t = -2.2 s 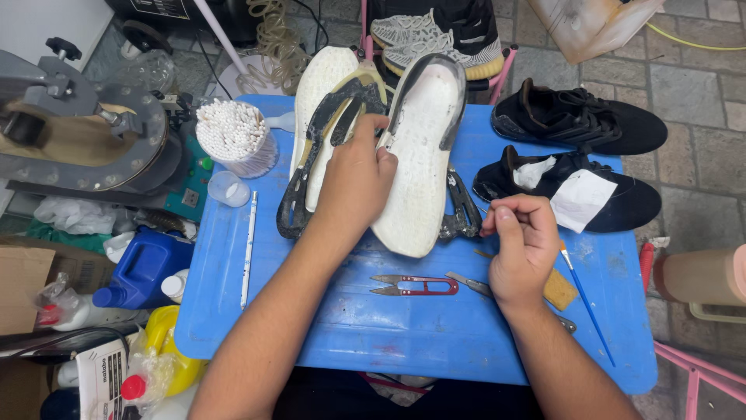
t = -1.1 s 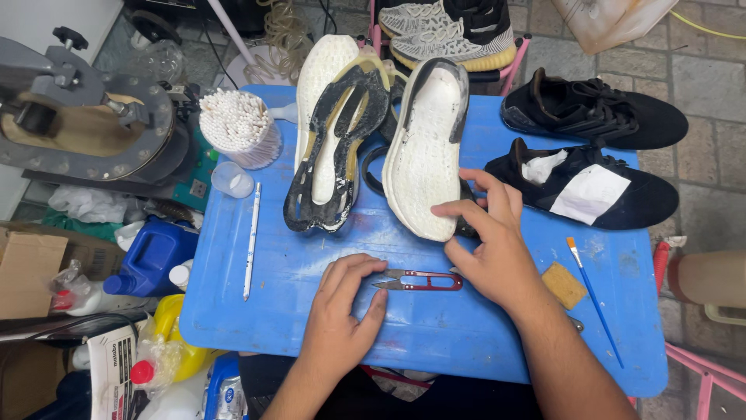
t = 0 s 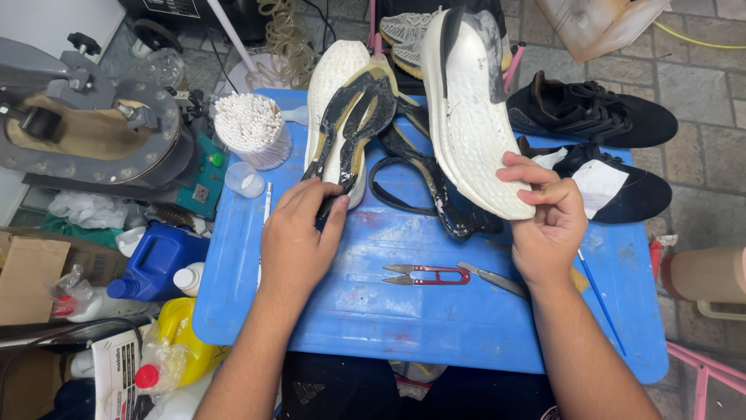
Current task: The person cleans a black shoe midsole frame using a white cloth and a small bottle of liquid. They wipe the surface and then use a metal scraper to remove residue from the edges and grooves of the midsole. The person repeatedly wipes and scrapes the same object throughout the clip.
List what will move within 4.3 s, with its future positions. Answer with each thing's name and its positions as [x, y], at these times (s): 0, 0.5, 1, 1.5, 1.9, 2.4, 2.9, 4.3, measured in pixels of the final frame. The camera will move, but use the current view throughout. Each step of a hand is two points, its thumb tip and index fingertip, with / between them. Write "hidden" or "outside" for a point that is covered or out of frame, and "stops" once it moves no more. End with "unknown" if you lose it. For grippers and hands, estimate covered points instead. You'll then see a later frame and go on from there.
black and yellow sole frame: [350, 134] [337, 164] [338, 291] [355, 295] [360, 299] [408, 330] [423, 330] [403, 337]
white midsole with black heel trim: [476, 117] [479, 122] [447, 137] [440, 145] stops
small black rubber piece: hidden hidden hidden hidden hidden [415, 304] hidden [394, 276]
left hand: [346, 202]/[337, 191] [318, 236]/[294, 219] [300, 387]/[293, 344] [372, 269]/[367, 242] [382, 261]/[374, 226] [391, 333]/[394, 284] [421, 300]/[420, 274] [427, 274]/[433, 266]
right hand: [505, 197]/[530, 199] [532, 194]/[559, 200] [496, 199]/[509, 195] [503, 223]/[482, 213] [423, 266]/[420, 230] [438, 282]/[449, 269] [431, 282]/[446, 266] [428, 293]/[440, 277]

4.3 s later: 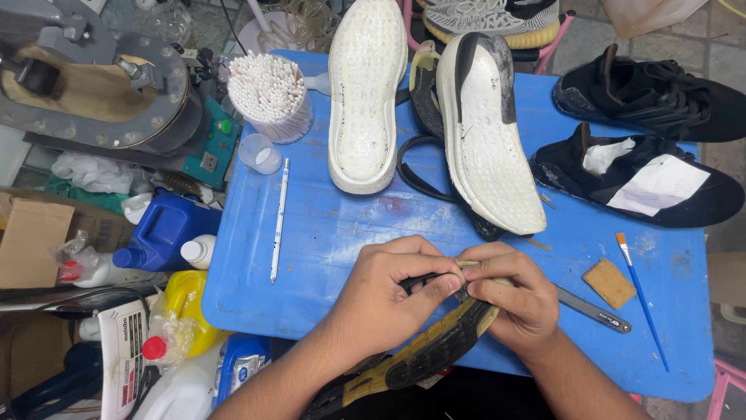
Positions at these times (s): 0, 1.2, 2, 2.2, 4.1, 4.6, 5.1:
black and yellow sole frame: [425, 350] [419, 346] [413, 346] [410, 351] hidden hidden hidden
small black rubber piece: [417, 281] [433, 275] [425, 277] [423, 277] outside hidden hidden
left hand: [456, 283]/[462, 273] [454, 274]/[459, 267] [454, 288]/[458, 275] [446, 308]/[454, 283] outside outside outside
right hand: [452, 300]/[469, 286] [460, 281]/[475, 289] [466, 281]/[473, 273] [457, 289]/[467, 277] unknown

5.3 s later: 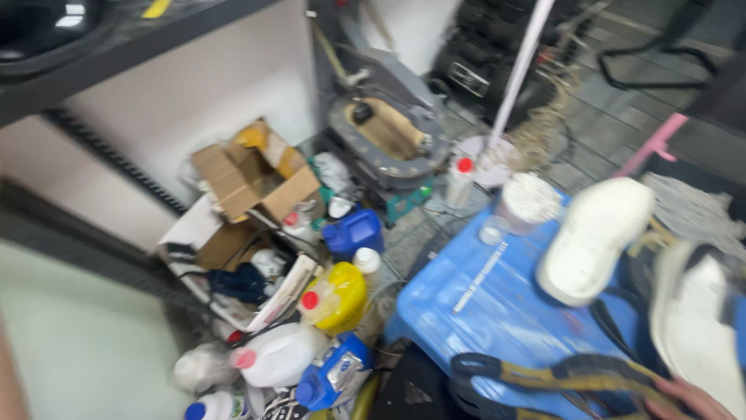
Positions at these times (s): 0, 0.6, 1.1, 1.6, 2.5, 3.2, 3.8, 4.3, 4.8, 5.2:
black and yellow sole frame: [559, 379] [614, 411] outside outside [547, 411] outside outside outside stops
red thread snips: hidden [704, 419] [704, 419] [704, 419] outside outside outside outside stops
left hand: [65, 153]/[63, 135] [566, 392]/[569, 357] outside/[586, 398] outside [516, 398]/[527, 376] [541, 401]/[516, 386] [578, 393]/[609, 368] [564, 316]/[565, 304] [622, 365]/[625, 353] [656, 418]/[656, 405]
right hand: [602, 370]/[611, 363] [643, 387]/[680, 391] outside outside outside outside outside outside outside outside

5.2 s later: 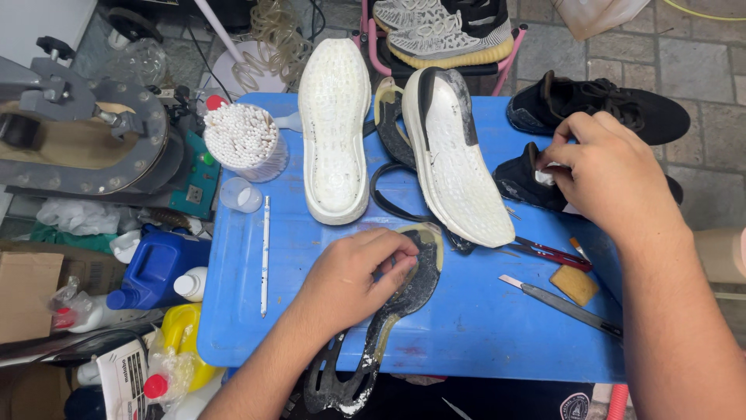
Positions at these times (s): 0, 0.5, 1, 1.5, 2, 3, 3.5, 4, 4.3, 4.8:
small white cloth: [544, 175] [548, 166] [600, 160] [533, 320] [551, 331] [432, 296] [441, 257] [418, 244] [425, 261] [421, 259]
small clear dropper bottle: hidden hidden hidden hidden hidden [428, 250] [471, 222] [487, 255] [490, 274] [483, 278]
left hand: [412, 266]/[410, 253] [523, 215]/[545, 181] [521, 196]/[523, 183] [531, 325]/[515, 306] [440, 339]/[456, 316] [419, 282]/[399, 238] [434, 270]/[436, 251] [411, 238]/[399, 226] [417, 252]/[419, 241] [414, 253]/[415, 240]
right hand: [555, 173]/[547, 163] [561, 153]/[565, 146] [611, 143]/[629, 144] [562, 307]/[585, 292] [584, 327]/[575, 312] [449, 293]/[445, 284] [447, 266]/[450, 252] [480, 284]/[508, 241] [488, 290]/[497, 253] [486, 291]/[487, 255]

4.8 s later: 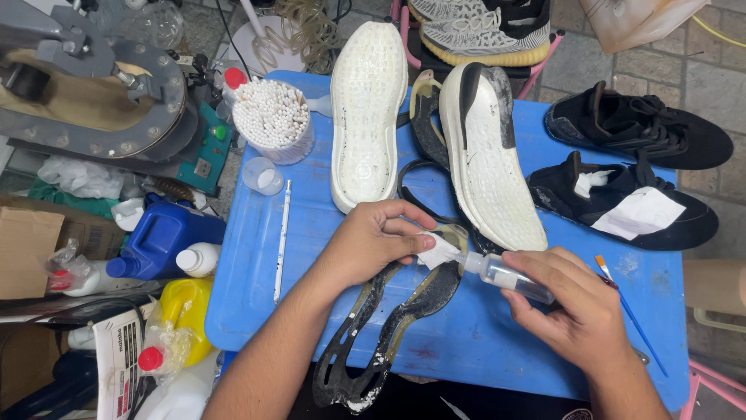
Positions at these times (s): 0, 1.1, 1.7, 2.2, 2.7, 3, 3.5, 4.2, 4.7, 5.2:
black and yellow sole frame: [382, 317] [382, 317] [382, 317] [382, 317] [387, 313] [397, 321] stops
small white cloth: [438, 251] [436, 249] [438, 244] [466, 283] [451, 272] [443, 274] [436, 281] [436, 269] [424, 295] [437, 275]
small clear dropper bottle: [508, 276] [511, 278] [584, 230] stops
left hand: [432, 244]/[433, 231] [430, 242]/[431, 233] [427, 244]/[428, 232] [450, 284]/[451, 259] [429, 238]/[439, 212] [442, 252]/[436, 222] [440, 253]/[435, 230] stops
right hand: [505, 290]/[511, 254] [507, 291]/[517, 258] [555, 241]/[613, 214] [472, 309]/[483, 278] [461, 289]/[462, 273] [452, 293]/[444, 273] [442, 293]/[444, 284] [438, 287]/[442, 279] [432, 302]/[434, 291] [452, 299]/[438, 281]

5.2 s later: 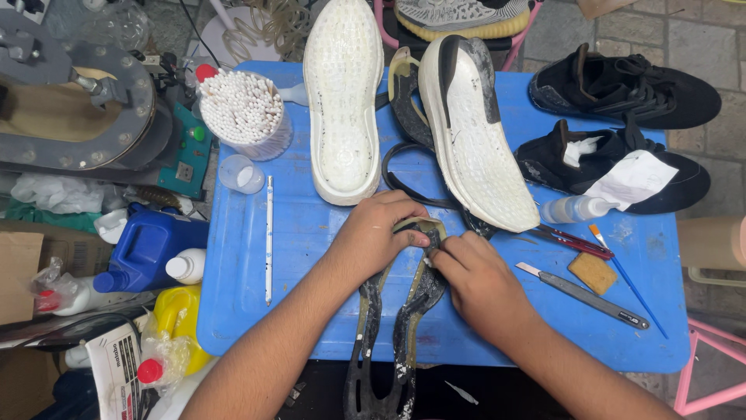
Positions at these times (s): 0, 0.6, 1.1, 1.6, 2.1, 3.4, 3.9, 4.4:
small white cloth: [428, 261] [420, 274] [416, 287] [420, 273] [418, 276] [429, 277] [418, 293] [433, 251]
right hand: [444, 284]/[429, 267] [425, 284]/[427, 274] [421, 291]/[421, 280] [439, 287]/[429, 276] [437, 290]/[418, 276] [430, 295]/[432, 284] [429, 294]/[432, 285] [436, 274]/[440, 267]

